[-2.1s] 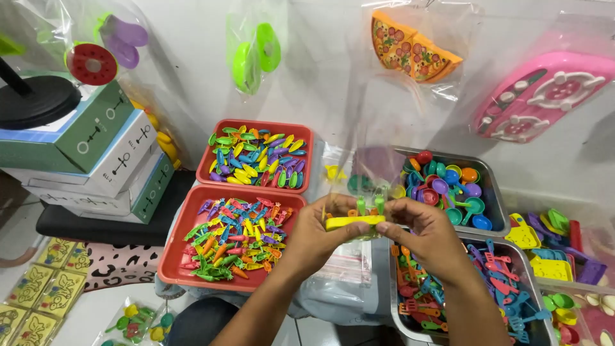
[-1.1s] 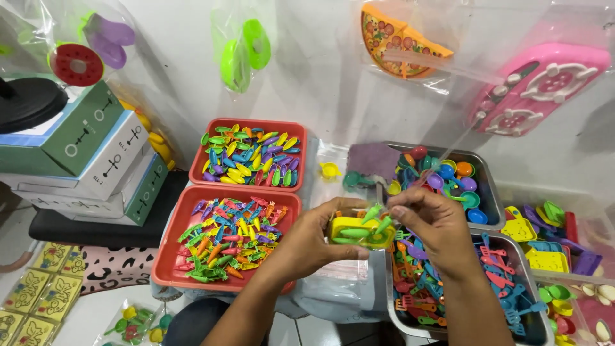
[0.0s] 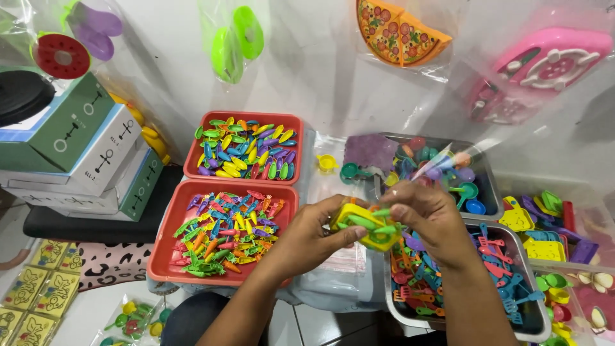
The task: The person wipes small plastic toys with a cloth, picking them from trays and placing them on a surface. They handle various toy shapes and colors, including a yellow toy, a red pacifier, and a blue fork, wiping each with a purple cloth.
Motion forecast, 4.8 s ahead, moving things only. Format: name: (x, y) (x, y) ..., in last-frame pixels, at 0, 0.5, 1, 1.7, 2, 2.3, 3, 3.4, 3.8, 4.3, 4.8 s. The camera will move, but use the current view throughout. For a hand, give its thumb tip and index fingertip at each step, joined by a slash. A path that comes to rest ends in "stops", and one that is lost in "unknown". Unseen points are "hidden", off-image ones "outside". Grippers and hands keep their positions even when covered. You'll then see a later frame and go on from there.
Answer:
clear zip bag with yellow and green toys: (373, 217) (368, 209) (367, 208) (369, 201) (347, 227) (332, 228) (325, 226) (313, 227) (332, 206) (367, 234) (357, 235)
small yellow toy pan: (327, 162) (327, 162) (327, 162) (327, 162) (327, 162) (327, 162) (327, 162) (336, 147) (427, 159) (420, 195) (414, 187)
left hand: (363, 233)/(365, 207) (359, 223)/(359, 201) (360, 224)/(363, 203) (363, 221)/(362, 195) (350, 208)/(353, 181) (331, 191)/(343, 182) (334, 197)/(340, 189) (314, 185)/(330, 171) (337, 192)/(342, 179) (375, 221)/(381, 202) (369, 222)/(373, 197)
right hand: (394, 207)/(386, 203) (396, 201)/(393, 185) (390, 212)/(389, 196) (384, 199)/(384, 195) (361, 226)/(357, 224) (348, 235)/(341, 221) (327, 172)/(341, 153) (346, 153)/(348, 140) (445, 154)/(450, 144) (438, 198)/(445, 197) (428, 190)/(437, 187)

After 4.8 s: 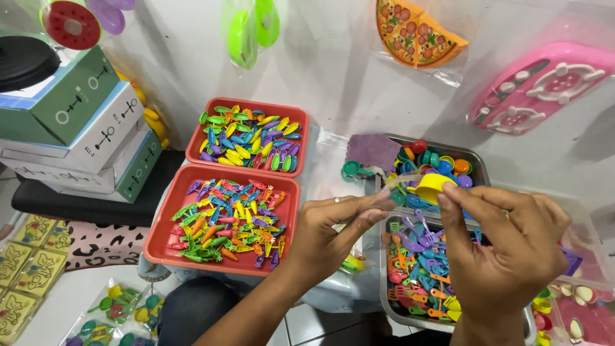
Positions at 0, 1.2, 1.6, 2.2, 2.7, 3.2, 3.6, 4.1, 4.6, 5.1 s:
clear zip bag with yellow and green toys: (370, 233) (365, 232) (357, 225) (387, 217) (361, 216) (337, 199) (335, 208) (354, 219) (353, 220) (356, 223)
small yellow toy pan: (434, 187) (373, 203) (370, 201) (374, 220) (353, 205) (319, 183) (318, 191) (338, 212) stops
small teal toy pan: (351, 169) (351, 169) (351, 169) (351, 169) (351, 169) (351, 169) (426, 129) (447, 139) (405, 182) (400, 183)
left hand: (382, 220)/(388, 195) (367, 213)/(376, 186) (361, 208)/(366, 176) (374, 252)/(378, 214) (360, 228)/(358, 200) (333, 198)/(331, 177) (331, 207)/(335, 191) (344, 228)/(351, 205) (346, 229)/(350, 209) (352, 231)/(355, 207)
right hand: (442, 192)/(453, 190) (433, 239)/(476, 175) (392, 208)/(391, 199) (452, 181)/(453, 173) (387, 200)/(386, 178) (373, 178)/(380, 168) (462, 137)/(460, 123) (516, 133)/(521, 110) (471, 141)/(480, 119) (447, 158)/(445, 150)

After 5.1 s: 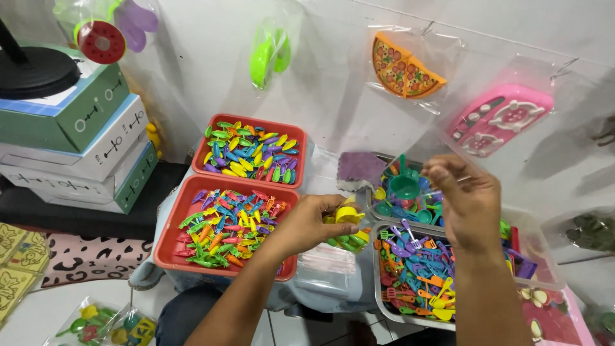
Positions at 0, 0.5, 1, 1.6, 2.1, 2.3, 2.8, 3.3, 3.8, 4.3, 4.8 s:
clear zip bag with yellow and green toys: (357, 226) (359, 229) (352, 214) (362, 214) (370, 211) (366, 208) (371, 209) (390, 224) (384, 220) (375, 195) (382, 200)
small yellow toy pan: (347, 215) (350, 213) (342, 203) (358, 216) (360, 218) (353, 212) (362, 212) (379, 227) (372, 213) (360, 197) (367, 196)
small teal toy pan: (404, 185) (369, 227) (365, 209) (383, 222) (388, 224) (378, 219) (383, 215) (409, 227) (404, 216) (389, 192) (396, 195)
left hand: (354, 233)/(355, 212) (356, 231)/(360, 212) (354, 206)/(355, 195) (361, 200)/(369, 194) (362, 197)/(366, 194) (357, 198)/(355, 190) (369, 198)/(365, 194) (372, 215)/(354, 179) (379, 225)/(376, 216) (375, 224)/(367, 197) (374, 227)/(371, 206)
right hand: (434, 170)/(432, 163) (418, 169)/(411, 165) (366, 217)/(370, 201) (395, 212)/(387, 209) (395, 213)/(394, 206) (389, 218)/(387, 207) (391, 212)/(399, 199) (408, 220)/(407, 221) (461, 207)/(405, 190) (386, 226)/(393, 205) (387, 230)/(391, 206)

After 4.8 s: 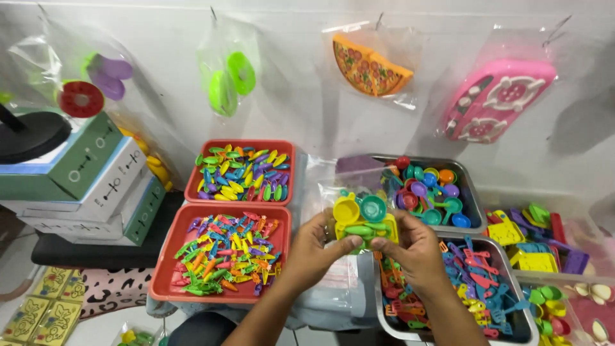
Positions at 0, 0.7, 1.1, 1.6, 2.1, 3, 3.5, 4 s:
clear zip bag with yellow and green toys: (363, 213) (369, 210) (354, 229) (340, 263) (341, 231) outside outside outside
small yellow toy pan: (346, 211) (358, 207) (337, 231) (320, 268) (325, 234) outside outside outside
small teal toy pan: (373, 208) (383, 206) (362, 224) (338, 251) (352, 225) outside outside outside
left hand: (356, 244)/(354, 221) (359, 252)/(361, 236) (317, 208)/(324, 197) (325, 220)/(327, 211) (341, 282)/(323, 225) outside outside outside
right hand: (375, 244)/(378, 218) (384, 239)/(385, 207) (372, 256)/(371, 224) (358, 277)/(349, 246) (361, 257)/(363, 224) outside unknown

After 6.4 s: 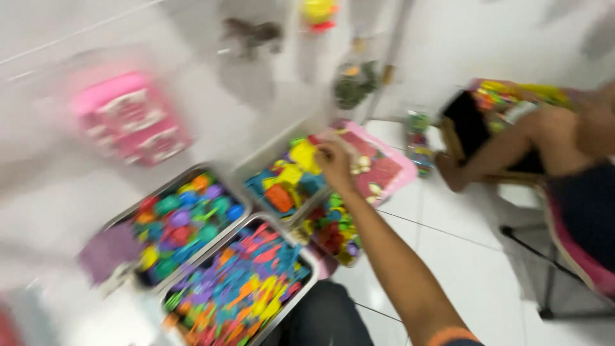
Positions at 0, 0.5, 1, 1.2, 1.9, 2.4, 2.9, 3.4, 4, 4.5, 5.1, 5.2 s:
yellow toy stove: (309, 146) outside outside outside outside outside outside outside outside outside outside outside
purple cloth: (110, 254) (110, 254) (110, 254) (110, 254) (96, 260) outside outside outside outside outside outside outside
right hand: (316, 157)/(316, 149) outside outside outside/(121, 340) (95, 247)/(97, 249) outside outside outside outside outside outside outside

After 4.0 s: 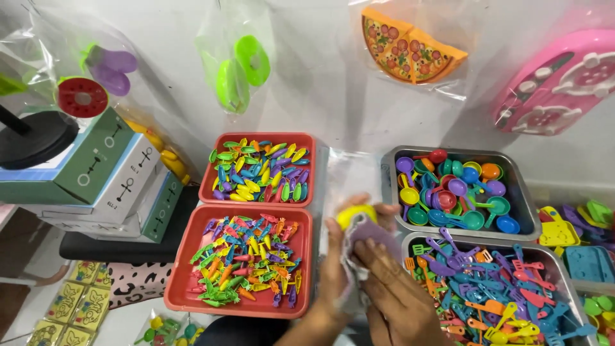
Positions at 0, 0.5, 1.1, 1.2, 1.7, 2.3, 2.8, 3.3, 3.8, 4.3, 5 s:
yellow toy stove: (356, 216) (380, 241) (358, 283) (353, 217) (360, 223) (369, 230) (359, 221) (363, 224) (365, 228) (361, 227) (372, 264)
purple cloth: (365, 248) (394, 240) (370, 242) (364, 246) (375, 254) (389, 257) (371, 266) (382, 262) (390, 267) (382, 275) (426, 283)
left hand: (323, 220)/(366, 195) (373, 245)/(400, 251) (342, 214)/(376, 231) (337, 210)/(377, 212) (360, 227)/(374, 242) (362, 233)/(389, 214) (334, 219)/(374, 202) (342, 221)/(379, 204) (346, 234)/(390, 212) (339, 232)/(382, 212) (385, 283)/(389, 228)
right hand: (371, 299)/(354, 272) (387, 272)/(388, 244) (388, 283)/(375, 241) (383, 284)/(369, 243) (388, 284)/(367, 257) (402, 288)/(388, 253) (377, 295)/(367, 269) (385, 291)/(373, 260) (386, 295)/(382, 264) (385, 293)/(384, 266) (420, 283)/(429, 261)

